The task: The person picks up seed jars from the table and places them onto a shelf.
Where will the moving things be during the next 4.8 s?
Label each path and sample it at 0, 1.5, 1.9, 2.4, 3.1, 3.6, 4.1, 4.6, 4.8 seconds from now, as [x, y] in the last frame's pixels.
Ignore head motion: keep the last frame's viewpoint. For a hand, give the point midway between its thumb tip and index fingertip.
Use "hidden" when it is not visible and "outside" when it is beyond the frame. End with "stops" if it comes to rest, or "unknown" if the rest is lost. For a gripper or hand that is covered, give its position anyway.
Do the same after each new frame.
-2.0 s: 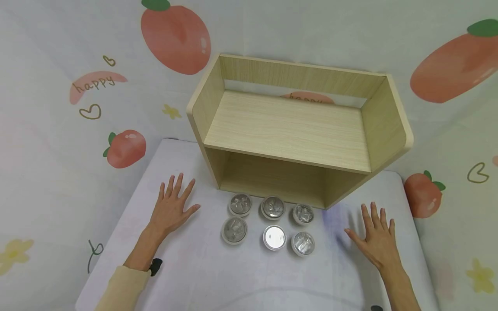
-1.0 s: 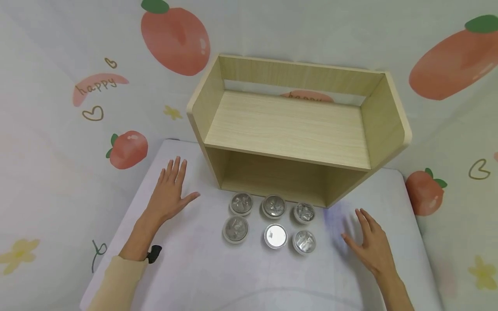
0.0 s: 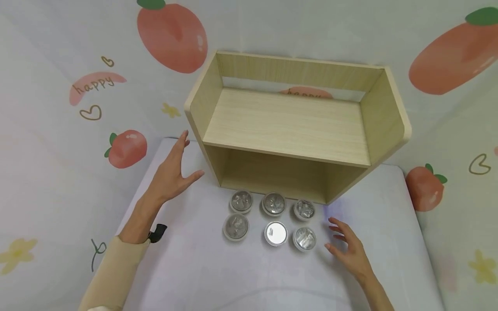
small seed jar with silver lid: [303, 239] [303, 239] [303, 238] [303, 238] [308, 233] [311, 221] [314, 204] [315, 189] [315, 185]
left hand: [190, 154] [191, 116] [191, 105] [192, 96] stops
right hand: [328, 233] [306, 241] [303, 240] [303, 240] [308, 235] [311, 224] [315, 205] [316, 190] [316, 185]

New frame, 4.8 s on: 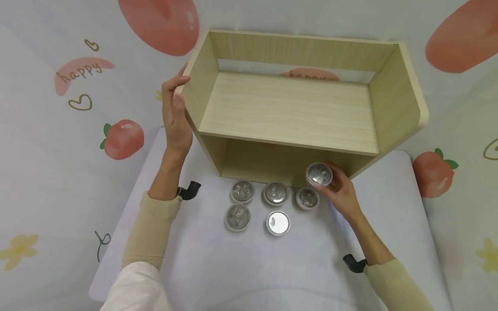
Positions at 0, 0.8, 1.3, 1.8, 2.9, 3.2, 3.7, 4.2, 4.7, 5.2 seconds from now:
small seed jar with silver lid: [319, 175] [310, 168] stops
right hand: [320, 176] [312, 168] [310, 166] [309, 167] [307, 167] [307, 168] [313, 172] [314, 183] [312, 191] [309, 196]

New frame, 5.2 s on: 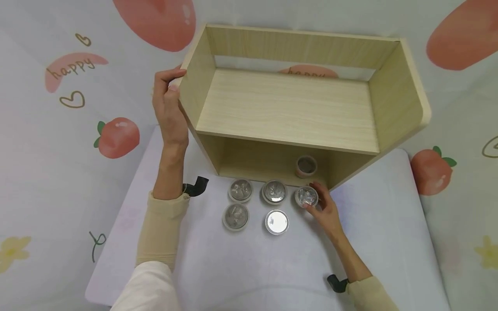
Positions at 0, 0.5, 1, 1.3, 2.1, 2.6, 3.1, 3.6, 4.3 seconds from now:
small seed jar with silver lid: [306, 197] [306, 197] [306, 197] [306, 198] [306, 195] [302, 186] [296, 173] [290, 164] [282, 153]
right hand: [308, 195] [305, 197] [305, 197] [304, 198] [304, 195] [300, 187] [294, 175] [288, 163] [281, 151]

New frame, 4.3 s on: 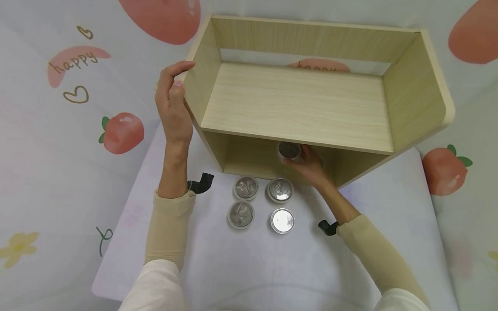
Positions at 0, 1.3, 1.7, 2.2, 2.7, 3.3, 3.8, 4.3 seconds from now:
small seed jar with silver lid: [289, 151] [278, 158] stops
right hand: [287, 149] [273, 155] [274, 157] [276, 157] [279, 156] [285, 163] [290, 180] [289, 199]

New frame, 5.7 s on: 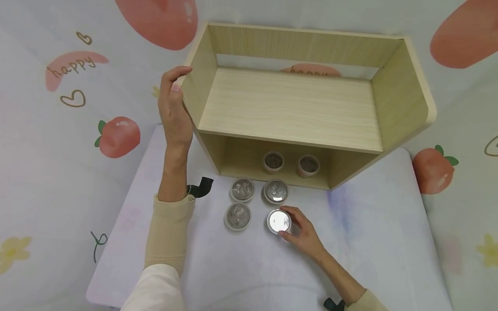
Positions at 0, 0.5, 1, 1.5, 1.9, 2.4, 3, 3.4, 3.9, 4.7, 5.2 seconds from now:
small seed jar with silver lid: [279, 222] [279, 222] [280, 223] [278, 216] [272, 196] [265, 171] [256, 151] [250, 146] [242, 147] [237, 154] [236, 157]
right hand: [278, 223] [277, 225] [278, 225] [275, 218] [268, 197] [261, 172] [254, 149] [248, 145] [240, 147] [234, 151] [231, 157]

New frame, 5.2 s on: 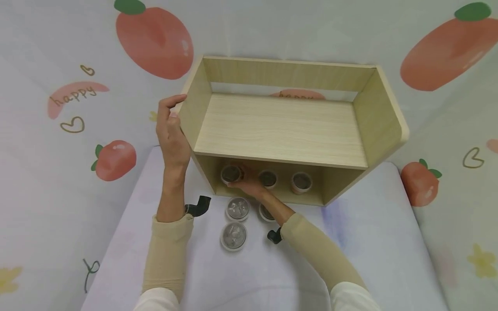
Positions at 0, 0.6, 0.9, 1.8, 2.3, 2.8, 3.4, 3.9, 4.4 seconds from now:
right hand: [226, 174] [226, 177] [227, 177] [237, 167] [251, 167] [263, 177] [278, 187] [294, 191] [310, 191]

